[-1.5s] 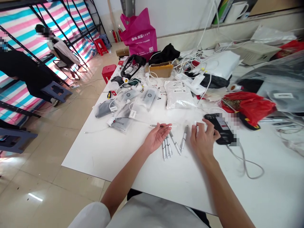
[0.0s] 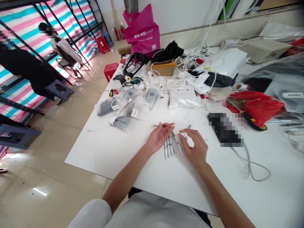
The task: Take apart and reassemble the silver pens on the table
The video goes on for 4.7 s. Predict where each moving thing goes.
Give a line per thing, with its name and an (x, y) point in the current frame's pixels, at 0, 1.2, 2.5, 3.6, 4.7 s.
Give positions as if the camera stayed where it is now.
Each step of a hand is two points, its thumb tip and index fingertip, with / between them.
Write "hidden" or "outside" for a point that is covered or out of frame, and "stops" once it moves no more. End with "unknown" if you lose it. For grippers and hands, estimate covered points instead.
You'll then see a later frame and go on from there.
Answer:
silver pen with grey grip: (162, 125) (166, 128) (168, 129) (170, 126) (171, 131)
left hand: (162, 122)/(167, 125) (166, 124)/(174, 127) (170, 125)/(178, 129) (164, 122)/(170, 126) (172, 129)/(178, 131)
right hand: (180, 135)/(181, 131) (173, 137)/(171, 134) (171, 136)/(170, 134) (182, 132)/(181, 129) (174, 136)/(176, 133)

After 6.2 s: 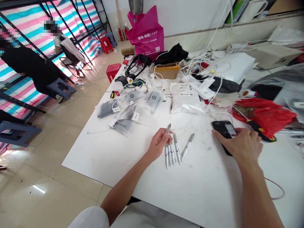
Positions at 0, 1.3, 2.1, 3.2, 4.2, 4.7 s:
silver pen with grey grip: (166, 134) (178, 139) (178, 141) (179, 143) (172, 138) (170, 138)
left hand: (168, 134)/(173, 135) (178, 143)/(182, 144) (181, 144)/(182, 142) (182, 146)/(182, 143) (172, 136)/(175, 136) (169, 133)/(171, 132)
right hand: (214, 132)/(236, 129) (188, 143)/(186, 130) (185, 144)/(184, 135) (185, 144)/(187, 136) (180, 147)/(182, 138) (172, 149)/(172, 147)

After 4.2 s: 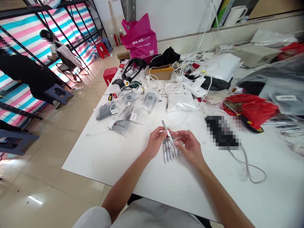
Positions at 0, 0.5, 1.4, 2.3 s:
silver pen with grey grip: (169, 134) (166, 134) (163, 140) (193, 146)
left hand: (168, 131)/(171, 132) (165, 130)/(167, 128) (162, 132)/(168, 138) (177, 158)/(177, 141)
right hand: (176, 142)/(177, 133) (169, 145)/(169, 143) (165, 156)/(160, 153) (189, 159)/(189, 153)

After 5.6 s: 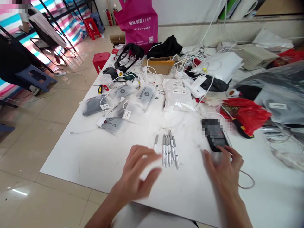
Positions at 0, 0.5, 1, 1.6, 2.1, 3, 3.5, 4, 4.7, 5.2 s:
silver pen with grey grip: (156, 143) (158, 149) (150, 144) (149, 137) (151, 132) (175, 146) (216, 147) (220, 150) (186, 141) (169, 141)
left hand: (155, 170)/(157, 157) (158, 154)/(159, 146) (152, 152)/(154, 145) (145, 129)/(148, 130) (147, 122)/(154, 122) (174, 148)/(175, 146) (155, 128)/(160, 129) (145, 123)/(150, 124) (176, 149)/(177, 136) (162, 135)/(168, 128)
right hand: (205, 152)/(219, 144) (206, 152)/(222, 144) (206, 152)/(222, 145) (206, 152)/(223, 144) (206, 151)/(222, 145) (180, 143)/(174, 138) (236, 138)/(226, 148) (244, 146)/(228, 151) (201, 135)/(190, 136) (173, 146)/(166, 143)

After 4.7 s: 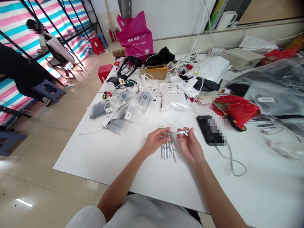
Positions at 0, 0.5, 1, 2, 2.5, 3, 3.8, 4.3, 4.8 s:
silver pen with grey grip: (179, 133) (164, 134) (168, 133) (167, 133) (168, 136) (167, 134) (165, 133) (167, 135) (167, 135)
left hand: (171, 140)/(172, 130) (158, 128)/(163, 124) (162, 132)/(161, 124) (163, 133)/(165, 128) (156, 126)/(157, 126) (156, 126)/(158, 124) (151, 123)/(150, 122) (162, 130)/(162, 128) (168, 137)/(167, 133)
right hand: (192, 127)/(184, 130) (169, 139)/(164, 137) (170, 139)/(167, 136) (170, 139)/(167, 133) (169, 139)/(167, 134) (170, 139)/(166, 133) (169, 138)/(167, 135) stops

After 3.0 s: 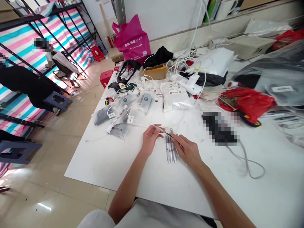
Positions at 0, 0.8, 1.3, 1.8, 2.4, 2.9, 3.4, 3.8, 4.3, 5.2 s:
silver pen with grey grip: (171, 136) (169, 135) (171, 137) (171, 137) (169, 134) (169, 136) (167, 136) (168, 138) (168, 138) (164, 137)
left hand: (159, 129)/(161, 126) (153, 126)/(153, 125) (165, 132)/(165, 130) (173, 139)/(171, 135) (165, 133)/(165, 131) (166, 133)/(167, 132) (165, 133)/(168, 132) stops
right hand: (175, 141)/(170, 134) (174, 140)/(171, 137) (173, 141)/(171, 138) (174, 141)/(171, 138) (177, 138)/(175, 138) (172, 142)/(173, 137) (173, 142)/(172, 141) (170, 143)/(170, 141) (169, 145)/(169, 142) (165, 154)/(160, 150)

